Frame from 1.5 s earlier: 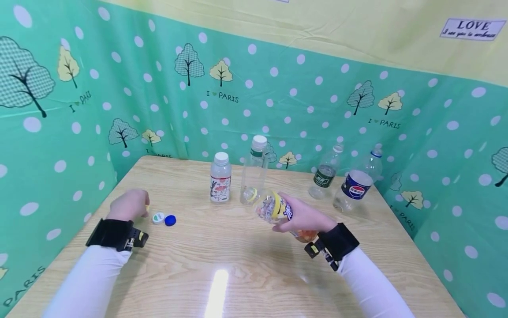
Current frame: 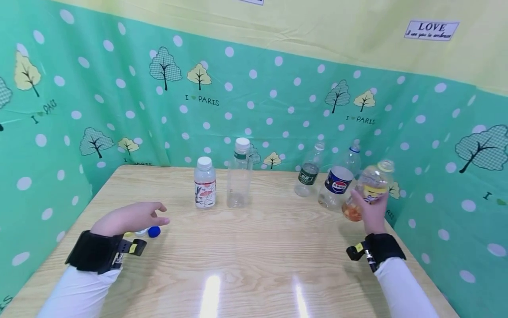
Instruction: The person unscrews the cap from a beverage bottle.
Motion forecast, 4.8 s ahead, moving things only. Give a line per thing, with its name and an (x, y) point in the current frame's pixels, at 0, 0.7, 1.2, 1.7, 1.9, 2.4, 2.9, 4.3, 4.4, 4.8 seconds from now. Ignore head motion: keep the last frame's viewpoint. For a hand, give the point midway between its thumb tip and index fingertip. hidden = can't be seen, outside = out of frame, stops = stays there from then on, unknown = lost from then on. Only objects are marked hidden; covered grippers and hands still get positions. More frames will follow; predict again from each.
plastic bottle with yellow and orange label: (369, 191) (359, 199) stops
left hand: (163, 219) (162, 218) (165, 215) (169, 223) (170, 223) (169, 224) (171, 223) (176, 223) stops
right hand: (362, 186) (356, 197) (368, 172) (275, 213) (272, 212) (269, 217) (269, 218) (232, 158) stops

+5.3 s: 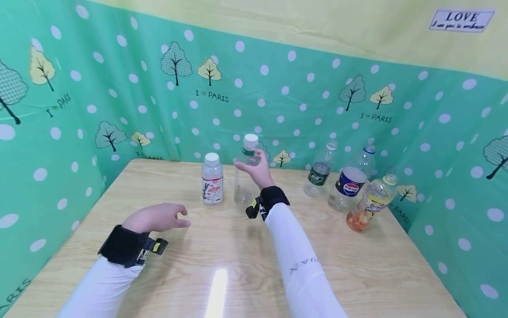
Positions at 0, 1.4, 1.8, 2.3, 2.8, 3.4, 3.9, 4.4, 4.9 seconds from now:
clear bottle with green neck band: (246, 174) (264, 219) (264, 220) (267, 212) (267, 212) (269, 211) stops
white bottle cap: (251, 140) (247, 185) (245, 191) (242, 193) (242, 193) (242, 195) (244, 193) (246, 190) (246, 188)
left hand: (183, 222) (223, 194) (245, 193) (241, 194) (243, 194) (240, 196) (243, 194) (245, 191) (247, 188)
right hand: (240, 156) (245, 204) (242, 209) (245, 209) (247, 207) (249, 208) (251, 209) (252, 203) (252, 204)

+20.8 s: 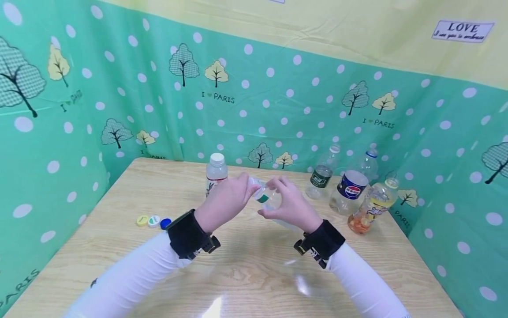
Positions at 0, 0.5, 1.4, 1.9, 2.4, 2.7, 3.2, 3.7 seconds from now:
left hand: (249, 189) (252, 180) (248, 184) (249, 179) (249, 182) (249, 182) (251, 182) (254, 179)

